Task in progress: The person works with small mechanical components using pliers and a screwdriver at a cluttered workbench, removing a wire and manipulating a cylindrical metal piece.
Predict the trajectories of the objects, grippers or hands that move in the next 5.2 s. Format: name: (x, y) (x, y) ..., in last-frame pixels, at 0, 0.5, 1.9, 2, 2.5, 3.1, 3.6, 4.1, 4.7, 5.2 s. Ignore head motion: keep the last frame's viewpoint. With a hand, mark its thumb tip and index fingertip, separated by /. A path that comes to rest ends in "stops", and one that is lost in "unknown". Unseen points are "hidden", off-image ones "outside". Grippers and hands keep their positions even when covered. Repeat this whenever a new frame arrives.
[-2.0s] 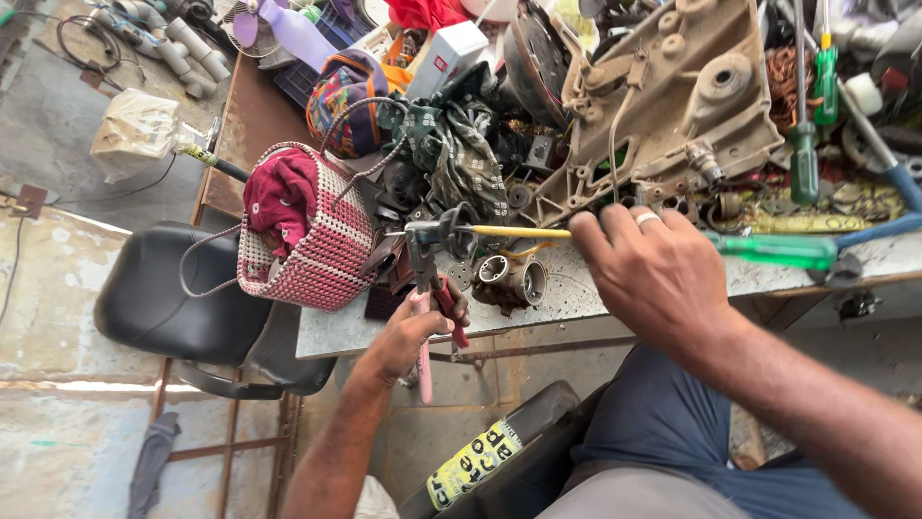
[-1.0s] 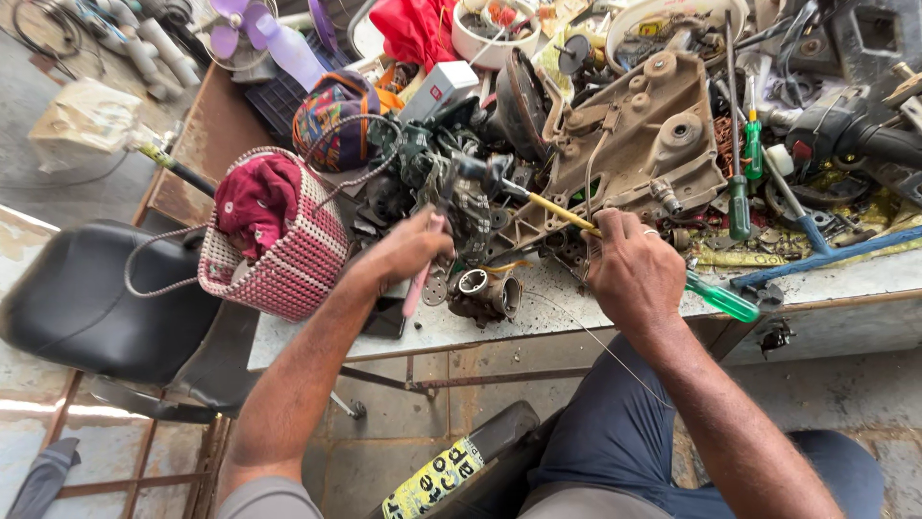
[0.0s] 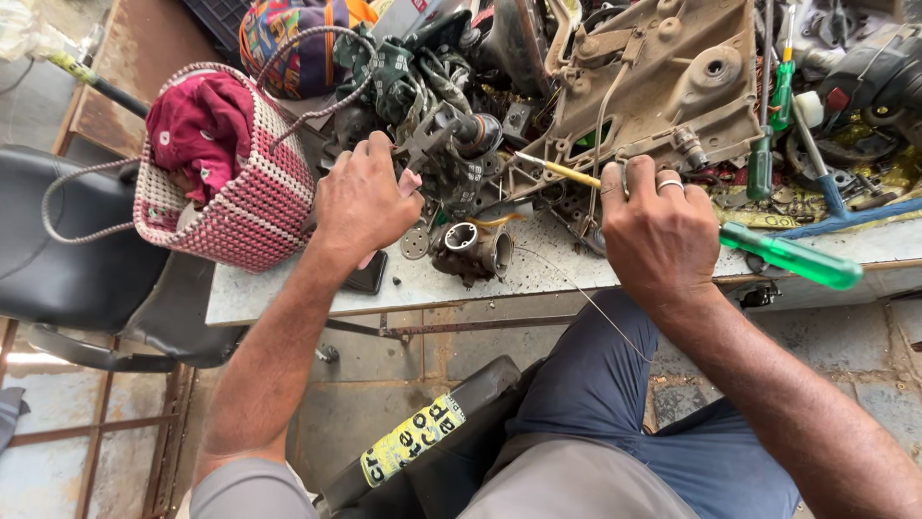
long yellow-shaft screwdriver with green handle: (677, 216) (675, 219) (639, 221) stops
pliers with red and pink handles: (409, 161) (378, 195) (397, 317) (400, 319) (418, 334) (458, 367) (474, 371) (494, 352) (494, 340) (508, 331)
cylindrical metal slide with black rubber diaphragm: (473, 131) (421, 132) (421, 280) (424, 284) (451, 306) (504, 330) (515, 329) (524, 309) (527, 285) (535, 269)
thin orange-brown ring: hidden hidden hidden hidden hidden (506, 326) (517, 329) (517, 299) (523, 283) (533, 268)
left hand: (413, 178)/(381, 157) (399, 227)/(395, 206) (385, 359)/(423, 337) (387, 362)/(427, 339) (406, 376)/(445, 364) (461, 403)/(473, 383) (479, 410)/(495, 389) (493, 401)/(528, 378) (506, 377)/(519, 359) (529, 353)/(519, 324)
right hand: (619, 190)/(623, 173) (635, 215)/(620, 182) (637, 230)/(637, 212) (641, 232)/(640, 215) (594, 267)/(602, 237) (519, 328)/(510, 315) (531, 312)/(529, 316) (528, 292)/(543, 296) (545, 279)/(554, 272) (522, 279)/(536, 278)

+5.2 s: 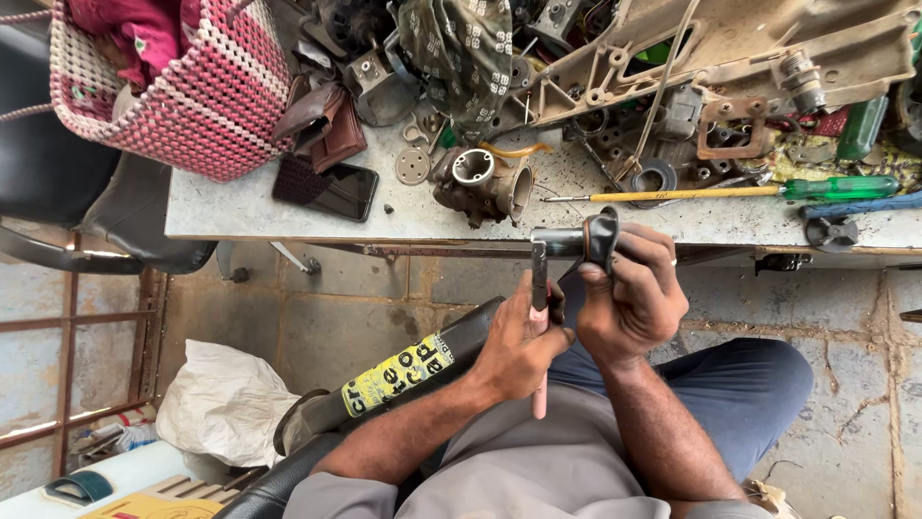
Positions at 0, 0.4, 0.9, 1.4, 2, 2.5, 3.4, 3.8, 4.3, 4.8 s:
pliers with red and pink handles: (540, 306) (545, 308) (555, 321) (536, 313) (568, 175) (565, 237) (593, 318) (641, 352) (672, 339) (688, 337)
cylindrical metal slide with black rubber diaphragm: (588, 241) (596, 238) (606, 243) (689, 228) (714, 256) (687, 257) (625, 267) (668, 242) (654, 264) (645, 276)
thin orange-brown ring: (586, 239) (593, 238) (600, 242) (687, 223) hidden hidden hidden hidden hidden hidden
left hand: (564, 335)/(554, 299) (570, 337)/(559, 298) (576, 356)/(578, 331) (546, 354)/(551, 327) (575, 196)/(558, 144) (587, 271)/(579, 224) (601, 342)/(634, 295) (648, 333)/(655, 301) (632, 300)/(623, 270) (626, 300)/(633, 270)
right hand: (577, 259)/(595, 259) (608, 251)/(618, 253) (615, 246)/(623, 251) (724, 231)/(729, 236) (746, 265)/(745, 270) (718, 264)/(724, 263) (580, 393)/(602, 316) (609, 409)/(611, 389) (654, 354)/(655, 337) (684, 341)/(700, 303)

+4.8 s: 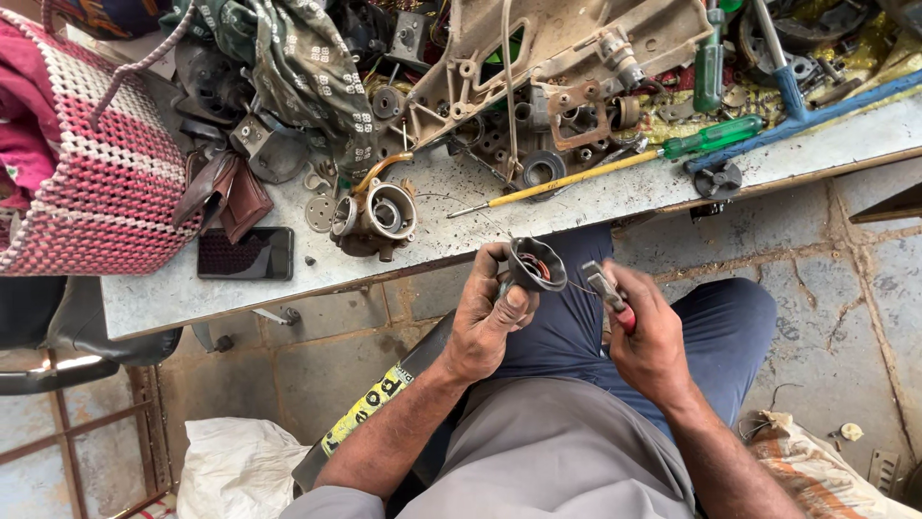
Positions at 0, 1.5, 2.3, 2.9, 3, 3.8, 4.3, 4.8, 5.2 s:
pliers with red and pink handles: (614, 301) (599, 311) (572, 322) (646, 299) (614, 306) (704, 277) (615, 313) (604, 314) (591, 328)
cylindrical metal slide with black rubber diaphragm: (533, 265) (526, 279) (543, 288) (521, 277) (522, 281) (503, 277) (521, 283) (517, 281) (517, 293)
left hand: (518, 294)/(527, 261) (533, 298)/(514, 275) (546, 284)/(529, 278) (551, 297)/(547, 283) (544, 303)/(543, 285) (493, 296)/(521, 292) (522, 300)/(526, 295) (516, 295)/(514, 291) (517, 320)/(515, 293)
right hand: (613, 305)/(612, 267) (616, 306)/(620, 275) (544, 363)/(562, 353) (601, 355)/(594, 341) (591, 346)/(585, 333) (712, 296)/(730, 250) (635, 333)/(629, 270) (631, 320)/(624, 277) (607, 333)/(599, 307)

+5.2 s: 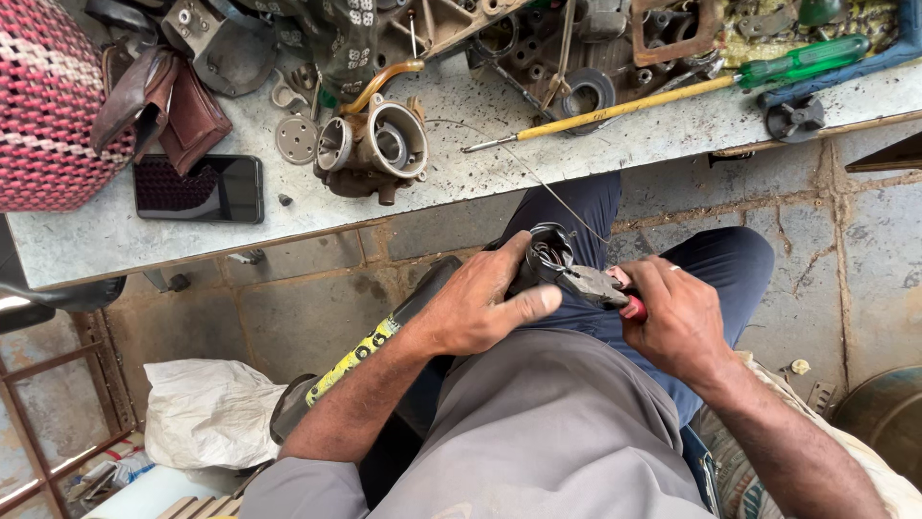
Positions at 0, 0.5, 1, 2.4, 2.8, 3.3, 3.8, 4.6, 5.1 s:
pliers with red and pink handles: (612, 290) (569, 302) (584, 318) (618, 297) (618, 307) (620, 302) (595, 313) (600, 317) (623, 284)
cylindrical metal slide with black rubber diaphragm: (545, 255) (538, 243) (560, 239) (552, 237) (548, 229) (545, 226) (552, 227) (544, 237) (577, 247)
left hand: (549, 290)/(537, 252) (535, 286)/(547, 273) (535, 269)/(575, 265) (569, 262)/(552, 230) (567, 251)/(535, 223) (556, 260)/(547, 216) (541, 252)/(557, 222) (542, 245)/(551, 219) (572, 265)/(572, 257)
right hand: (628, 295)/(624, 268) (566, 349)/(554, 341) (589, 351)/(561, 354) (614, 320)/(621, 287) (613, 334)/(616, 286) (607, 332)/(609, 292) (585, 351)/(578, 349) (588, 348)/(588, 341) (585, 313)/(588, 300)

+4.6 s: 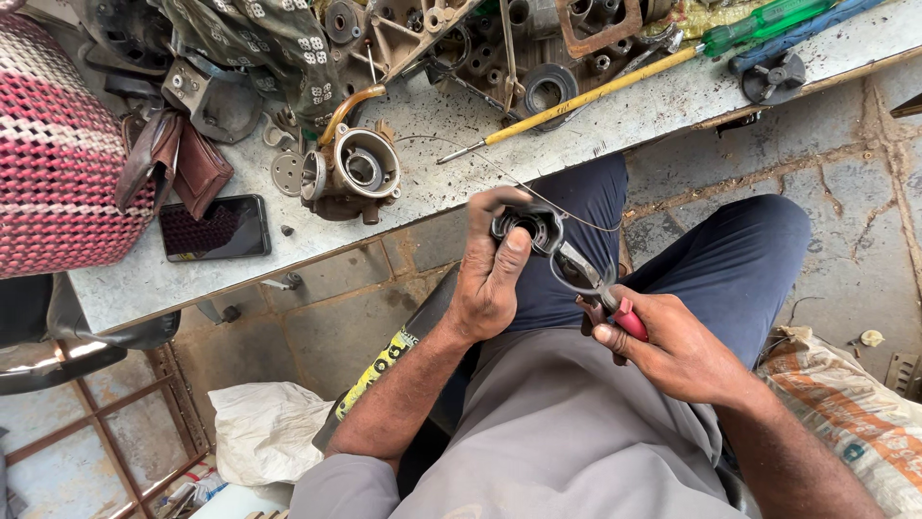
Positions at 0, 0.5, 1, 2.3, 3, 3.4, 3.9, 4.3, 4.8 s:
pliers with red and pink handles: (605, 298) (624, 262) (646, 258) (624, 293) (641, 300) (635, 298) (649, 291) stops
cylindrical metal slide with black rubber diaphragm: (527, 228) (563, 233) (589, 264) (560, 233) (567, 234) (565, 229) (579, 239) stops
left hand: (524, 236)/(533, 209) (558, 251)/(562, 244) (587, 273)/(576, 276) (571, 249)/(547, 247) (587, 259)/(556, 256) (577, 253)/(547, 248) (563, 251)/(548, 250) (567, 247)/(554, 245) (573, 243)/(563, 239)
right hand: (595, 331)/(596, 325) (588, 297)/(592, 283) (608, 293)/(600, 266) (637, 314)/(647, 265) (659, 316)/(669, 280) (653, 306)/(655, 278) (670, 300)/(674, 258) (674, 298)/(678, 257) (679, 297)/(681, 257)

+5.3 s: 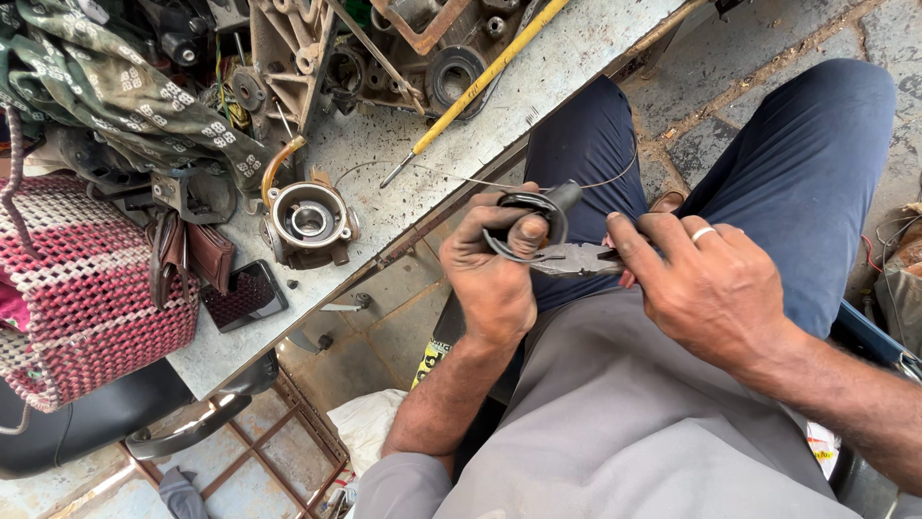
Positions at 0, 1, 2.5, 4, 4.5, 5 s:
pliers with red and pink handles: (605, 261) (611, 256) (652, 201) (701, 188) (713, 201) (717, 186)
cylindrical metal slide with black rubber diaphragm: (543, 211) (548, 224) (590, 233) (612, 216) stops
thin orange-brown ring: hidden hidden (563, 232) (382, 142) stops
left hand: (538, 228)/(528, 218) (545, 252)/(540, 241) (580, 274)/(552, 191) (596, 254)/(563, 209) (593, 234)/(570, 233) (595, 233)/(574, 230)
right hand: (634, 256)/(626, 216) (598, 264)/(591, 211) (619, 254)/(635, 237) (648, 241)/(658, 213) (643, 250)/(660, 217) (646, 238)/(667, 213)

